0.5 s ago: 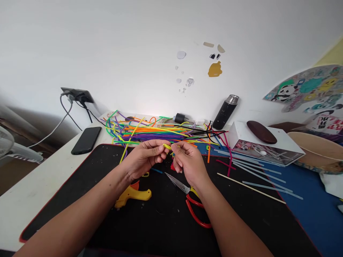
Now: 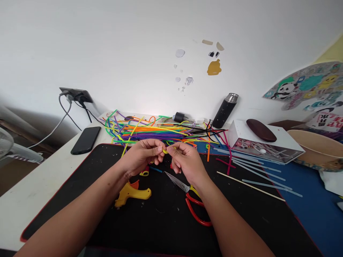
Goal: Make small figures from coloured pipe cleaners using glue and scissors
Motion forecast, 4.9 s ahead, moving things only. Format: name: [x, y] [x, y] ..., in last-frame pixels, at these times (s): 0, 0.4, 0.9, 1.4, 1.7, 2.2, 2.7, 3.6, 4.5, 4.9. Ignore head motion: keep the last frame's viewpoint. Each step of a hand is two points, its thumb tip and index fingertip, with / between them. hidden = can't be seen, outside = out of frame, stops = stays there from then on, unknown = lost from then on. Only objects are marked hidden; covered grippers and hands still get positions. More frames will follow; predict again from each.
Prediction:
left hand: [167, 148]/[164, 151] [165, 146]/[162, 148] [165, 145]/[163, 148] [165, 146]/[162, 148] [166, 146]/[167, 144] [168, 148]/[164, 148] [167, 148]/[162, 149] [166, 142]/[162, 145] [167, 145]/[167, 147] [167, 145]/[165, 147]
right hand: [166, 146]/[168, 153] [169, 143]/[168, 149] [172, 142]/[170, 148] [173, 141]/[169, 147] [171, 143]/[171, 148] [169, 144]/[170, 150] [170, 143]/[168, 149] [168, 144]/[167, 149] [171, 142]/[170, 147] [171, 141]/[171, 150]

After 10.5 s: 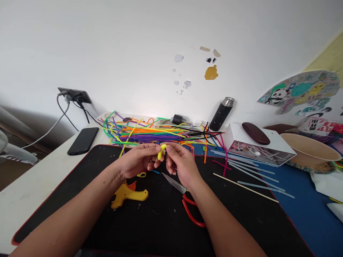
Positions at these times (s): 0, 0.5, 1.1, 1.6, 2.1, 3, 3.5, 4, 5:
left hand: [163, 148]/[161, 156] [164, 150]/[164, 156] [164, 150]/[164, 147] [163, 151]/[160, 147] [163, 152]/[161, 150] [164, 151]/[166, 149] [161, 149]/[161, 155] [161, 150]/[156, 157] [162, 150]/[157, 156]
right hand: [167, 145]/[162, 147] [167, 146]/[164, 149] [167, 145]/[166, 149] [165, 146]/[164, 150] [163, 148]/[162, 152] [165, 147]/[168, 154] [164, 148]/[167, 156] stops

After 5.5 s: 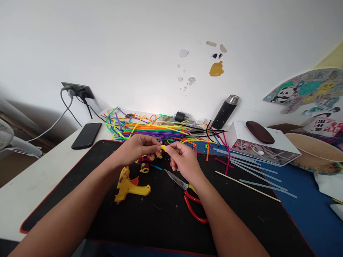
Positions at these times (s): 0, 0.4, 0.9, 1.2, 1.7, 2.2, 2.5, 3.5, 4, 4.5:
small coiled yellow pipe cleaner piece: [163, 148] [145, 122] [156, 130] [160, 134] [163, 137] [162, 136] [164, 136] [164, 141] stops
long yellow pipe cleaner: hidden [182, 143] [179, 144] [179, 144] [178, 145] [175, 137] [170, 139] [164, 153] [167, 167] [166, 167]
left hand: [163, 148]/[161, 151] [145, 124]/[143, 128] [155, 133]/[153, 136] [158, 136]/[155, 140] [161, 138]/[159, 142] [162, 137]/[159, 141] [164, 139]/[161, 141] [163, 142]/[162, 142] [164, 141]/[162, 138] [163, 140]/[161, 137]
right hand: [166, 145]/[168, 151] [191, 131]/[188, 135] [184, 143]/[180, 138] [187, 145]/[183, 138] [185, 144]/[183, 143] [181, 140]/[180, 143] [174, 142]/[175, 146] [159, 153]/[161, 159] [162, 149]/[161, 155] [161, 150]/[160, 154]

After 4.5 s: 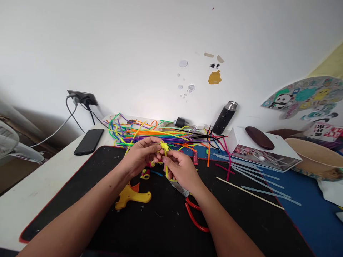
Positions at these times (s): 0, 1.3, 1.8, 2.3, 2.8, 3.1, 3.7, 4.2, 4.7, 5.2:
small coiled yellow pipe cleaner piece: [165, 146] [166, 153] [166, 151] [163, 151] [170, 158] [171, 158] [165, 153] [170, 155] stops
long yellow pipe cleaner: [167, 173] [170, 183] [169, 178] [165, 174] [179, 170] [176, 174] [176, 182] [188, 198] [171, 156] [179, 156]
left hand: [164, 146]/[162, 143] [171, 154]/[167, 154] [168, 151]/[162, 150] [164, 149]/[163, 151] [169, 160]/[168, 163] [171, 157]/[168, 159] [163, 151]/[163, 152] [170, 156]/[166, 156] [165, 151]/[165, 152] [166, 152]/[165, 153]
right hand: [162, 156]/[161, 159] [168, 152]/[168, 156] [162, 156]/[163, 160] [161, 161]/[164, 167] [173, 151]/[175, 158] [170, 151]/[172, 157] [162, 161]/[163, 164] [173, 151]/[172, 156] [164, 156]/[164, 163] [172, 152]/[170, 157]

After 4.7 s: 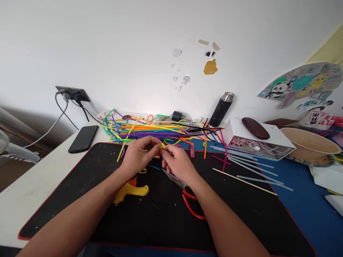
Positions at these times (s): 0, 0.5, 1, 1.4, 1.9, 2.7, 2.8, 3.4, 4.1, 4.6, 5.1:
long yellow pipe cleaner: [167, 149] [175, 149] [173, 149] [186, 193] [175, 152] hidden hidden hidden hidden [174, 149] [173, 151]
left hand: [160, 144]/[160, 146] [161, 146]/[160, 147] [164, 144]/[161, 145] [160, 144]/[160, 145] [162, 145]/[160, 146] [162, 144]/[160, 146] [161, 144]/[160, 146] [163, 146]/[163, 143] [159, 146]/[158, 146] [163, 150]/[161, 150] [165, 155]/[163, 155]
right hand: [159, 150]/[160, 157] [167, 146]/[166, 151] [166, 146]/[165, 154] [159, 155]/[163, 163] [167, 146]/[165, 150] [159, 153]/[163, 162] [160, 150]/[163, 163] [163, 147]/[167, 163] [161, 152]/[162, 160] [167, 145]/[166, 152] [165, 147]/[168, 156]

